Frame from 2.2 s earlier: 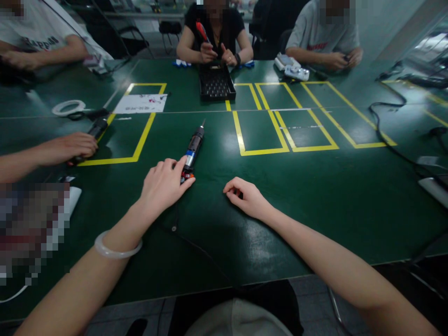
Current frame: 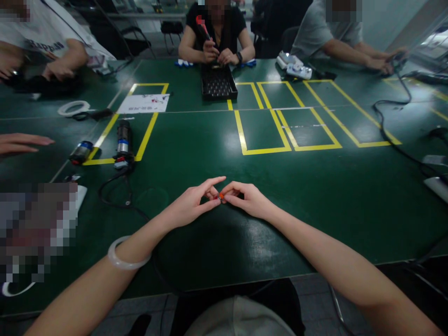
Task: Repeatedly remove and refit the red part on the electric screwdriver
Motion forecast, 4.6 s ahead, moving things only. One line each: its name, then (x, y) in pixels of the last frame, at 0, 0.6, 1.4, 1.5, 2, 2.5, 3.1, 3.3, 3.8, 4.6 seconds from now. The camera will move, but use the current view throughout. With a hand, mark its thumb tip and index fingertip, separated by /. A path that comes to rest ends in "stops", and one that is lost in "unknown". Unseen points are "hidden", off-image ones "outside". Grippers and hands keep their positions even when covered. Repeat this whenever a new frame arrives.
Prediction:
black corded electric screwdriver: (123, 145) (123, 145) (124, 146) (124, 146) (166, 149) (225, 167) (227, 168) (227, 167) (225, 166) (134, 142)
small red switch part: (221, 196) (220, 199) (224, 192) (224, 192) (225, 189) (225, 191) (223, 191) (223, 191) (221, 190) (138, 158)
left hand: (220, 200)/(225, 179) (220, 202)/(219, 200) (137, 163)/(118, 156) (140, 164)/(121, 156) (173, 174)/(163, 156) (218, 200)/(222, 174) (223, 197)/(222, 175) (224, 193)/(222, 172) (221, 192)/(221, 171) (146, 160)/(128, 151)

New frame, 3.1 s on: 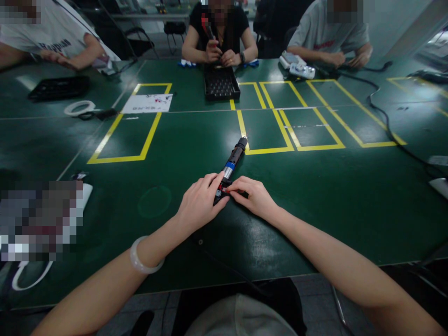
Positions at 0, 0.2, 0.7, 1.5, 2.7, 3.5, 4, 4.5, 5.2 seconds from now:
black corded electric screwdriver: (230, 167) (231, 166) (228, 165) (138, 142) (131, 144) (131, 144) (131, 144) (131, 145) (167, 147)
small red switch part: (225, 190) (226, 190) (223, 189) (142, 157) (197, 172) (225, 193) stops
left hand: (226, 196)/(225, 174) (227, 192)/(225, 172) (224, 191)/(224, 170) (150, 159)/(132, 150) (197, 174)/(200, 170) (226, 197)/(227, 192) (182, 165)/(177, 151) (145, 164)/(126, 152) (176, 173)/(164, 154)

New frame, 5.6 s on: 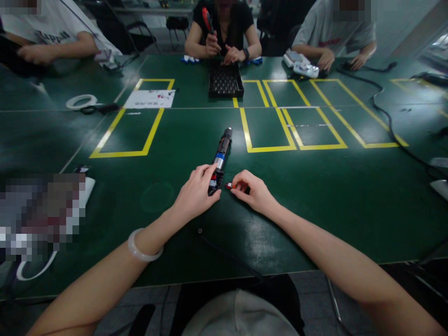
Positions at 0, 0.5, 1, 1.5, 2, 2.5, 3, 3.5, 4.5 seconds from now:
black corded electric screwdriver: (221, 157) (232, 162) (232, 161) (231, 159) (171, 140) (129, 138) (129, 137) (135, 133) (135, 133)
small red switch part: (230, 186) (229, 187) (228, 186) (223, 184) (167, 158) (132, 154) (133, 154) (137, 143) (229, 171)
left hand: (217, 190)/(217, 166) (225, 195)/(227, 170) (226, 191)/(225, 169) (225, 186)/(224, 163) (175, 159)/(162, 144) (139, 154)/(121, 149) (142, 156)/(127, 153) (147, 147)/(142, 143) (228, 173)/(227, 167)
right hand: (233, 191)/(234, 190) (234, 191)/(232, 191) (234, 189)/(229, 187) (237, 189)/(229, 180) (237, 189)/(230, 181) (235, 187)/(230, 181) (231, 181)/(227, 179) (232, 172)/(229, 173) (231, 175)/(228, 170)

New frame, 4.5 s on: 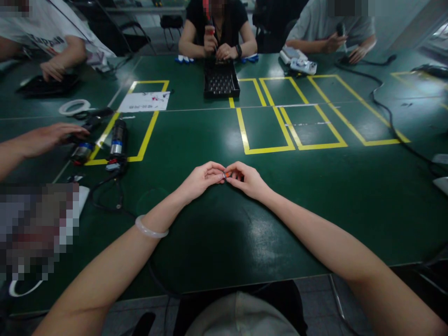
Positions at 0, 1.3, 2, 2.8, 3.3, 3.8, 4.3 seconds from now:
black corded electric screwdriver: (118, 144) (118, 144) (118, 144) (118, 144) (118, 144) (126, 144) (184, 151)
left hand: (225, 178)/(224, 171) (225, 175)/(223, 173) (226, 179)/(222, 174) (221, 171)/(221, 169) (138, 145)/(124, 136) (145, 161)/(127, 150) (194, 169)/(189, 150)

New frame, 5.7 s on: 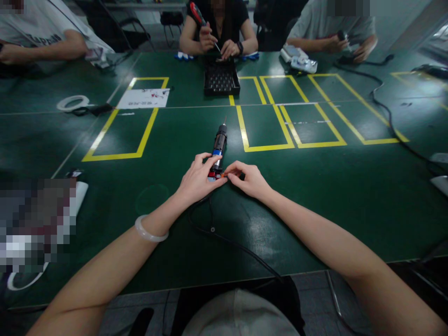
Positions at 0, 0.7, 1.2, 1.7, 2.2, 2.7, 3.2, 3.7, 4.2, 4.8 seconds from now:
black corded electric screwdriver: (218, 152) (179, 141) (135, 138) stops
small red switch part: (223, 175) (181, 161) (138, 154) (139, 155) (137, 142) (218, 174) (221, 178) stops
left hand: (225, 179)/(221, 158) (186, 162)/(180, 144) (145, 156)/(132, 140) (147, 159)/(129, 153) (144, 143)/(136, 142) (221, 180)/(220, 173) (221, 179)/(226, 173) (223, 175)/(224, 173) (225, 183)/(221, 176) (224, 182)/(221, 177)

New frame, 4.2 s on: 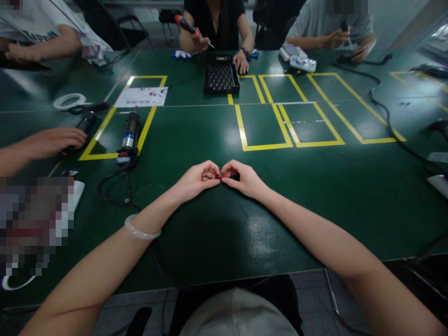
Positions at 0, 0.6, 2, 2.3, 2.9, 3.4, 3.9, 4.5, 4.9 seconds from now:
black corded electric screwdriver: (129, 139) (129, 139) hidden (158, 140) (220, 157) (219, 157) (218, 157) (199, 149) (139, 136)
small red switch part: (220, 177) (222, 177) (221, 177) (221, 177) (221, 179) (220, 179) (219, 179) (196, 170) (141, 153)

